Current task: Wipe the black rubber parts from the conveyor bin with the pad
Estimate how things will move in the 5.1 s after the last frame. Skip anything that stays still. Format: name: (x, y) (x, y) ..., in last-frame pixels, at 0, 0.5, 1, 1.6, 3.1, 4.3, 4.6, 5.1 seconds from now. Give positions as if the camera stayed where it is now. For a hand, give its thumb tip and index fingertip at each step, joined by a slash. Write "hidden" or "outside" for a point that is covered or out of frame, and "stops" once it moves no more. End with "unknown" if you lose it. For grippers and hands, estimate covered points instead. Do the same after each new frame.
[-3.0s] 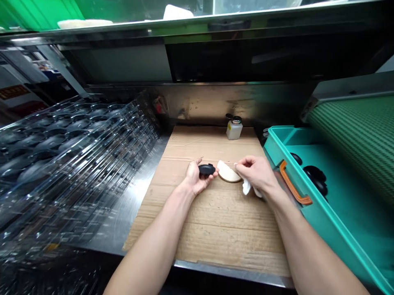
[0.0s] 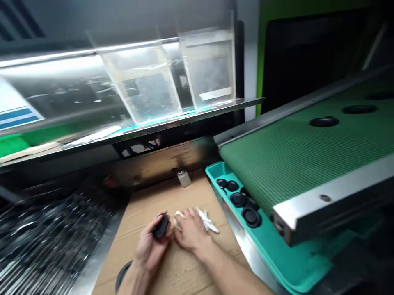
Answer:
black oval rubber part: (161, 226) (156, 231) (160, 232) (160, 228) (169, 231) (158, 228) (157, 228) (155, 230)
cream round wiping pad: (178, 219) (159, 238) (161, 222) (180, 221) (173, 216) (181, 218) (180, 222) (182, 221)
left hand: (163, 219)/(165, 211) (152, 222)/(162, 219) (159, 220)/(167, 217) (153, 220)/(163, 217) (164, 222)/(173, 218) (151, 224)/(160, 217) (148, 224)/(157, 216) (167, 230)/(143, 214)
right hand: (176, 230)/(178, 223) (156, 243)/(156, 232) (160, 236)/(157, 226) (177, 224)/(178, 210) (168, 222)/(174, 219) (179, 214)/(185, 214) (177, 220)/(184, 220) (178, 222)/(185, 222)

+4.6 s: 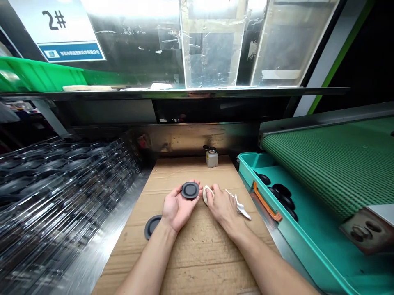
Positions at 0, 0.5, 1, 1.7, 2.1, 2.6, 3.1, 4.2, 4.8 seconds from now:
black oval rubber part: (190, 191) (194, 191) (189, 189) (192, 198) (188, 195) (190, 197) (199, 205) (205, 215) (202, 208)
twisted white cloth: (241, 207) (241, 207) (241, 207) (241, 207) (241, 207) (238, 216) (215, 219) (227, 222) (225, 218)
left hand: (183, 185)/(192, 180) (205, 194)/(184, 173) (195, 188)/(190, 179) (186, 187)/(200, 193) (182, 189)/(194, 190) (187, 188)/(198, 190) (196, 191)/(209, 202) (208, 198)/(213, 216) (202, 195)/(211, 209)
right hand: (208, 190)/(212, 193) (208, 193)/(212, 195) (209, 190)/(212, 191) (211, 186)/(213, 187) (213, 187)/(214, 188) (226, 197)/(231, 200) (206, 199)/(205, 206) (213, 207)/(213, 213) (212, 206)/(214, 210)

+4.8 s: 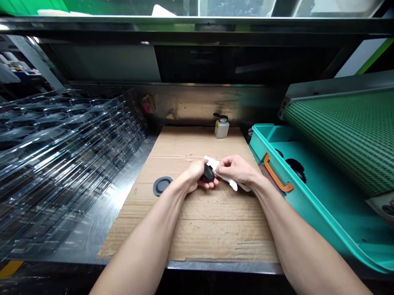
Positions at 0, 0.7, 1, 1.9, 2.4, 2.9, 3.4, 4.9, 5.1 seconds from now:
black oval rubber part: (208, 173) (205, 168) (210, 175) (210, 179) (202, 166) (205, 158) (205, 160) (176, 149) (176, 149)
twisted white cloth: (231, 183) (224, 180) (230, 185) (226, 189) (240, 178) (245, 170) stops
left hand: (208, 161)/(216, 175) (206, 160)/(214, 167) (210, 161)/(218, 172) (214, 164)/(220, 179) (202, 156)/(213, 164) (217, 164)/(197, 134) (217, 166)/(199, 139) (320, 161)/(311, 157) unknown
right hand: (219, 172)/(220, 176) (214, 164)/(213, 169) (216, 170)/(214, 174) (217, 172)/(215, 177) (235, 157)/(234, 160) (212, 171)/(211, 169) (212, 171)/(212, 169) unknown

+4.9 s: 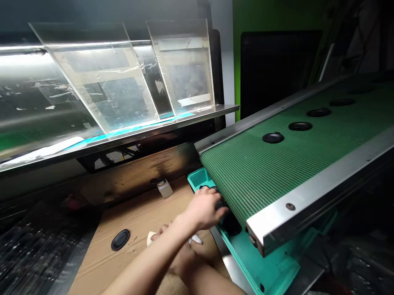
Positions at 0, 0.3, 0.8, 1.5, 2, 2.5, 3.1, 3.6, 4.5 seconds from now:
black oval rubber part: hidden hidden hidden (134, 256) (137, 252) (141, 251) (138, 253) stops
cream round wiping pad: hidden hidden (151, 240) (148, 240) (126, 259) (127, 251) (121, 270) (125, 258) (154, 248)

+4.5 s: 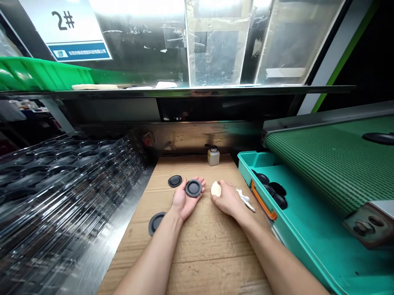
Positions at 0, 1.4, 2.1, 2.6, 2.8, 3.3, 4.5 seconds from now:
black oval rubber part: (193, 188) (189, 187) (193, 191) (203, 194) (210, 196) (209, 196) (161, 220)
cream round wiping pad: (216, 189) (209, 196) (214, 182) stops
right hand: (215, 194)/(217, 183) (209, 190)/(209, 190) (213, 181)/(213, 178) (217, 185)/(217, 181) (215, 188)/(215, 184) stops

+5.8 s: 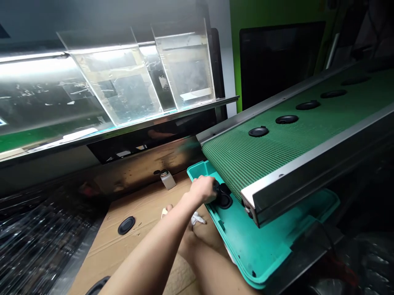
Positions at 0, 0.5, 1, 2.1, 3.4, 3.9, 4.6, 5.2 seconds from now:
black oval rubber part: hidden hidden (162, 202) (146, 225) (150, 229) (147, 229) (152, 231) (137, 226)
cream round wiping pad: hidden hidden hidden (152, 215) (157, 211) (153, 230) (156, 216) (166, 214)
left hand: (213, 194)/(215, 188) (221, 204)/(221, 192) (157, 197)/(165, 200) (141, 222)/(149, 214) (144, 223)/(151, 218) (142, 222)/(149, 215) (146, 224)/(155, 217) (130, 221)/(138, 216)

